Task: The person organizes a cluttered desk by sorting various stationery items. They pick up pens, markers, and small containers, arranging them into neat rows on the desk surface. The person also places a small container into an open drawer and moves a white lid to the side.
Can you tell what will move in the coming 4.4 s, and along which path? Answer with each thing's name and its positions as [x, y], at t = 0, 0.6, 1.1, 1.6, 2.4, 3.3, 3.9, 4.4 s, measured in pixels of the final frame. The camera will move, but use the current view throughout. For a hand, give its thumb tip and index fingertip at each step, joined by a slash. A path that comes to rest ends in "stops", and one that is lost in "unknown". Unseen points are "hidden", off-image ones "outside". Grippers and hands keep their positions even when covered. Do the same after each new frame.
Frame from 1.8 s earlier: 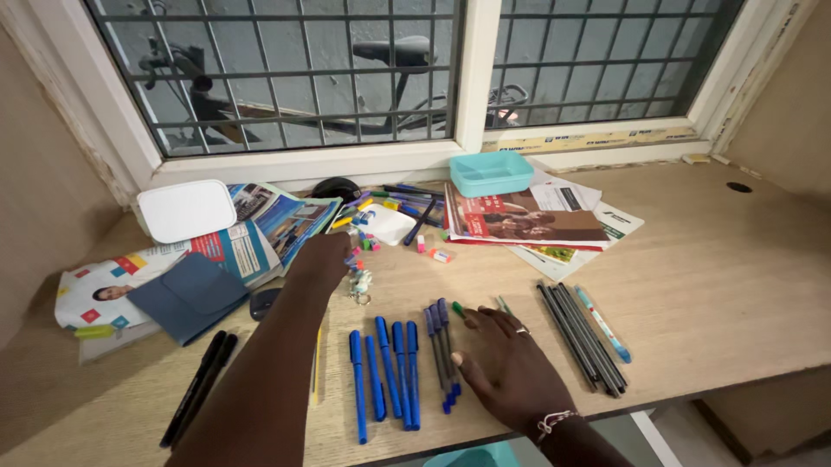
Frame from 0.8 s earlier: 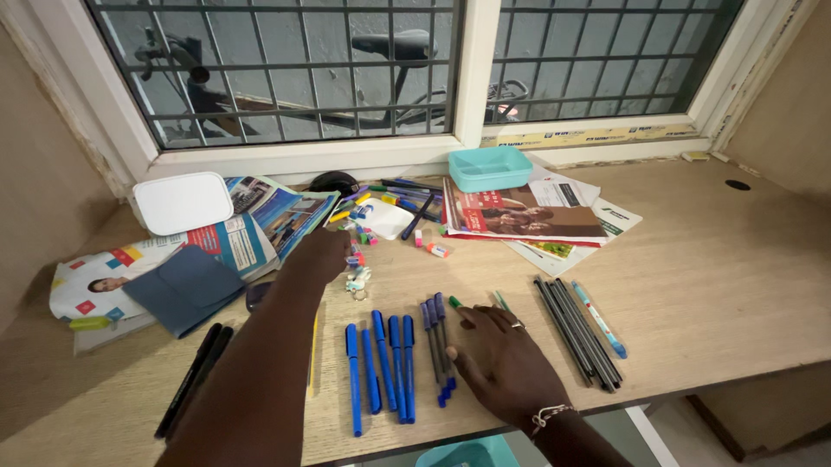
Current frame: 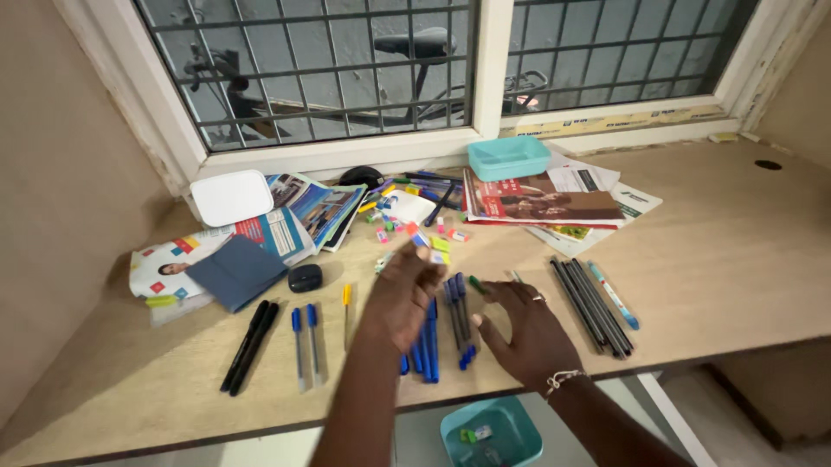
teal plastic container holding erasers: [491, 435] [491, 435] [491, 435] [491, 435] [483, 433] [498, 443] [511, 462] outside
bunch of orange and yellow-green erasers: [430, 245] outside outside outside outside stops
left hand: [424, 253]/[426, 240] [479, 374]/[480, 359] outside/[511, 437] outside/[491, 462] [460, 453]/[474, 443] outside/[472, 445] outside/[470, 451] outside
right hand: [478, 322]/[483, 284] [501, 316]/[496, 290] [522, 457]/[511, 413] [521, 459]/[512, 439] [522, 465]/[509, 444] outside/[522, 443] outside outside

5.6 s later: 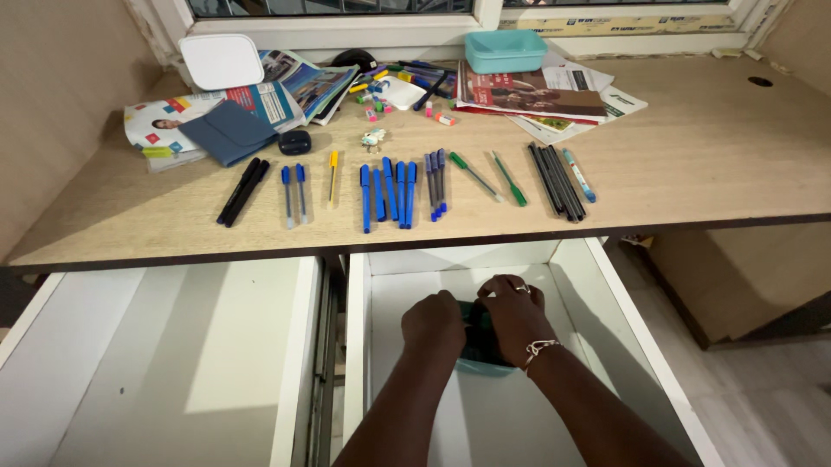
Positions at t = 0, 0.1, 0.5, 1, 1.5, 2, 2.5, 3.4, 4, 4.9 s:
teal plastic container holding erasers: [480, 341] [481, 342] [476, 345] [466, 312] stops
pink and orange erasers: [440, 117] [440, 117] [440, 117] [440, 117] [440, 117] [440, 117] [438, 119] [434, 125] [435, 202] [451, 313]
left hand: [461, 333]/[444, 315] [456, 328]/[446, 312] [452, 313]/[437, 303] [342, 223]/[318, 190] [330, 221]/[291, 164] [335, 218]/[290, 167] [337, 220]/[291, 168] [332, 215]/[290, 162] [331, 217]/[288, 167] [330, 216]/[290, 169]
right hand: [500, 329]/[480, 302] [495, 333]/[483, 316] [483, 333]/[484, 305] [466, 317]/[468, 309] [443, 271]/[445, 265] [435, 138]/[428, 124] [433, 123]/[421, 112] [439, 129]/[433, 116] [440, 212]/[435, 197] [456, 324]/[449, 310]

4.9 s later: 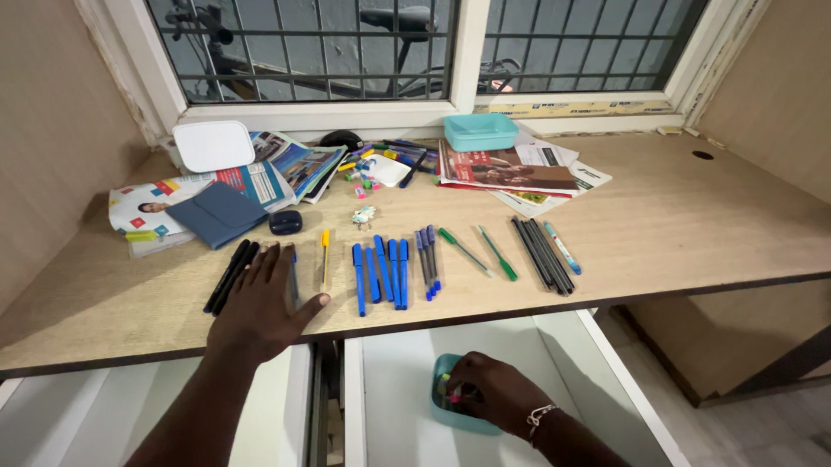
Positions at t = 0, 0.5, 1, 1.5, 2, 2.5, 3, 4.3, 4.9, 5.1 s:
bunch of green and pink erasers: [367, 185] [367, 185] [367, 185] [367, 185] [367, 185] [367, 185] [367, 185] [381, 172] [444, 242] [445, 241]
left hand: [327, 296]/[285, 249] [327, 297]/[287, 249] [326, 297]/[287, 248] [327, 298]/[288, 248] [331, 301]/[294, 246] [316, 225]/[291, 193] [359, 184]/[371, 170] [396, 171]/[393, 161] [449, 260]/[443, 238] [451, 261]/[444, 240]
right hand: [461, 408]/[453, 392] [455, 407]/[448, 392] [448, 401]/[444, 388] [441, 281]/[445, 267] [438, 259]/[451, 228] [434, 258]/[453, 224] [437, 254]/[453, 223] [437, 255]/[453, 227] [451, 268]/[450, 217] [451, 266]/[446, 224]

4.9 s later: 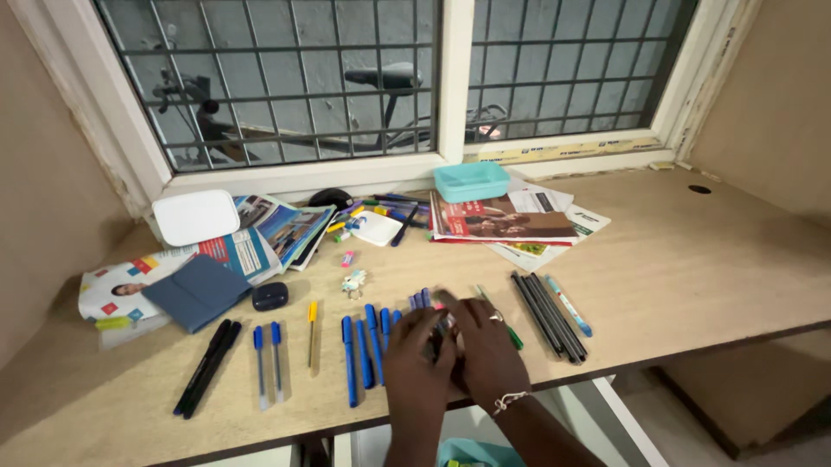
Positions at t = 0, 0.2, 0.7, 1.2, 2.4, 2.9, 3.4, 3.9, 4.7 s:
bunch of green and pink erasers: [439, 319] [440, 317] [457, 323] [520, 381] outside outside stops
left hand: [446, 339]/[438, 314] [449, 339]/[440, 315] [461, 344]/[440, 314] [469, 356]/[462, 329] outside outside [479, 448]/[481, 432] [435, 423]/[438, 406] [374, 306]/[377, 286]
right hand: [449, 346]/[444, 290] [450, 343]/[441, 297] [463, 342]/[461, 303] [521, 399]/[520, 368] outside outside outside/[496, 452] [440, 355]/[443, 306] [427, 343]/[443, 292]

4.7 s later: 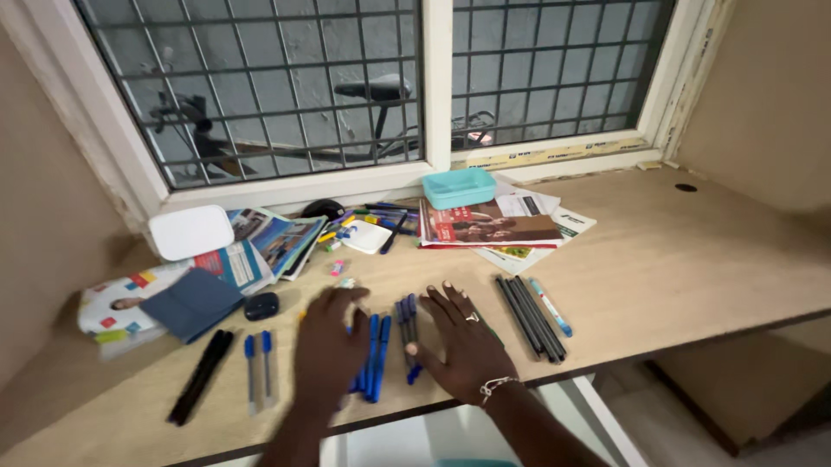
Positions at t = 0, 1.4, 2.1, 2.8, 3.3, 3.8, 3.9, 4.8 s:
bunch of pink, green and white erasers: [338, 267] hidden [393, 314] outside outside outside outside outside
left hand: [360, 313]/[363, 293] [332, 268]/[340, 266] [394, 293]/[396, 278] [437, 434]/[434, 427] outside outside outside [351, 398]/[336, 360]
right hand: [412, 347]/[427, 297] [411, 341]/[424, 294] [429, 338]/[439, 294] [482, 419]/[460, 419] outside/[445, 457] outside/[440, 463] outside [423, 409]/[407, 404]

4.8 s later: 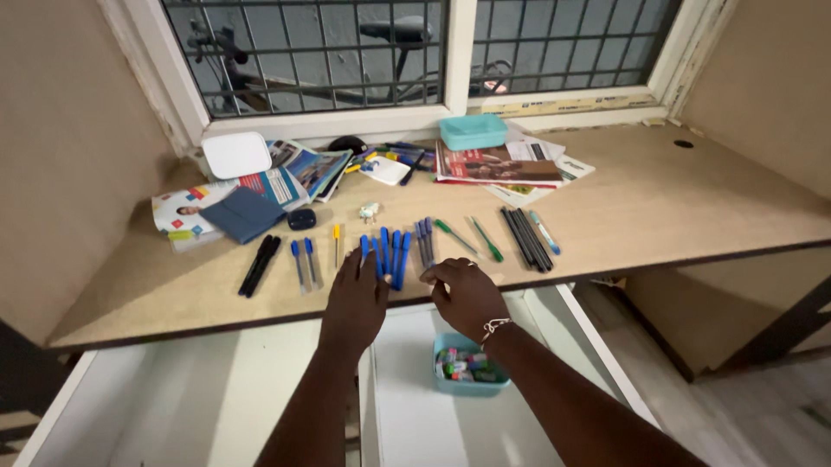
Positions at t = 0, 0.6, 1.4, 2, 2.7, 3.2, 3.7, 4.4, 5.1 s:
blue and white erasers: [370, 165] [370, 165] hidden hidden [417, 168] [459, 204] [465, 296] [447, 344] [447, 355]
left hand: [384, 280]/[372, 252] [382, 253]/[358, 227] [390, 251]/[358, 221] [388, 253]/[359, 225] [385, 248]/[359, 220] [387, 250]/[360, 221] [390, 263]/[360, 234] [390, 264]/[356, 230] [386, 257]/[352, 229]
right hand: [439, 286]/[427, 283] [413, 200]/[406, 188] [366, 169]/[363, 163] [371, 163]/[373, 156] [416, 176]/[419, 149] [454, 218]/[467, 181] [463, 308]/[471, 274] [444, 358]/[437, 312] [456, 363]/[460, 320]

